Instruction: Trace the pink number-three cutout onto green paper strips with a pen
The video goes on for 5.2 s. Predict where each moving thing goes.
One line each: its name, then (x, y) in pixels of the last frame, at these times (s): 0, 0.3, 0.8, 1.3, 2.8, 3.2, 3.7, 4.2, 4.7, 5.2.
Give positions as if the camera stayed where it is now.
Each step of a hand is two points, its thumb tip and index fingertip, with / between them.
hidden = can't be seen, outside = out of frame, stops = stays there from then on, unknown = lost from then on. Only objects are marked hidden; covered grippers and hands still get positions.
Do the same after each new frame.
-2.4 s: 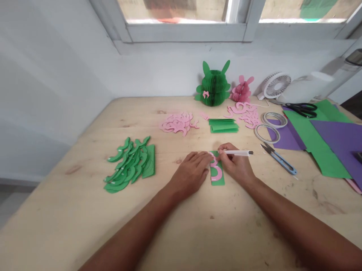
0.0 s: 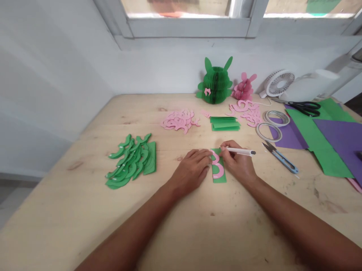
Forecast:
left hand: (207, 166)/(212, 167) (208, 166)/(212, 168) (209, 165)/(212, 168) (208, 166)/(212, 168) (208, 166)/(218, 164) stops

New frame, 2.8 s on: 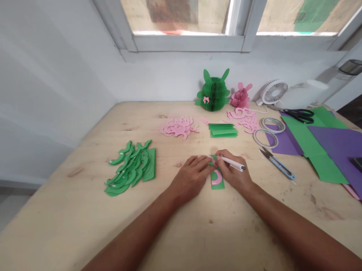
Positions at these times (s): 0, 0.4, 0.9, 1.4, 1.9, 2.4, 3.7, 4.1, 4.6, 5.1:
white pen: (231, 162) (232, 162) (238, 154) stops
right hand: (219, 158)/(215, 159) (219, 158)/(216, 158) (221, 156)/(220, 156) (220, 156)/(221, 158) (220, 156)/(220, 158) (219, 156)/(220, 159) (220, 156)/(221, 159) stops

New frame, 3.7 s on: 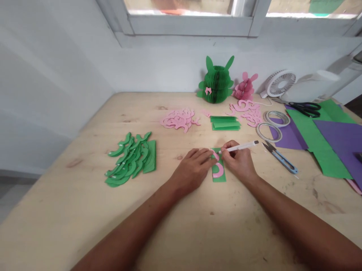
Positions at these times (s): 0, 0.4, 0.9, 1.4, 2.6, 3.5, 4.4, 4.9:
white pen: (239, 147) (240, 147) (240, 147) (241, 147) (245, 145) (243, 145) (245, 156) (246, 156)
right hand: (222, 150)/(223, 153) (223, 150)/(224, 153) (224, 150)/(224, 153) (224, 151)/(225, 154) (225, 147)/(225, 150) (225, 146)/(222, 150) (227, 156)/(227, 157) (227, 154)/(224, 154)

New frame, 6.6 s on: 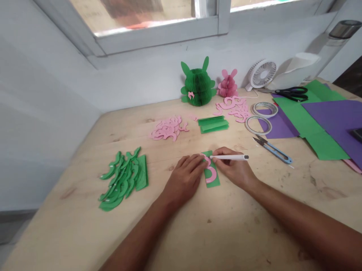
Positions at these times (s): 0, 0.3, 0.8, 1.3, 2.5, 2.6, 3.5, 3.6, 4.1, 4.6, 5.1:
white pen: (230, 157) (231, 157) (232, 158) (233, 157) (230, 169) (230, 169) (234, 155) stops

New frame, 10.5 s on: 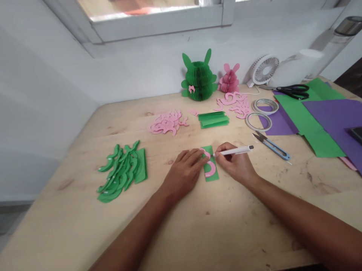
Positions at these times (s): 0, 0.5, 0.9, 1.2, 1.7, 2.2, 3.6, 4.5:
white pen: (234, 151) (233, 151) (232, 151) (232, 152) (233, 150) (230, 147) (231, 149) (230, 159)
right hand: (216, 155)/(217, 156) (216, 155)/(216, 155) (215, 153)/(215, 155) (215, 154)/(215, 154) (215, 152)/(214, 151) (212, 151)/(213, 151) (215, 153)/(215, 154) (214, 154)/(206, 153)

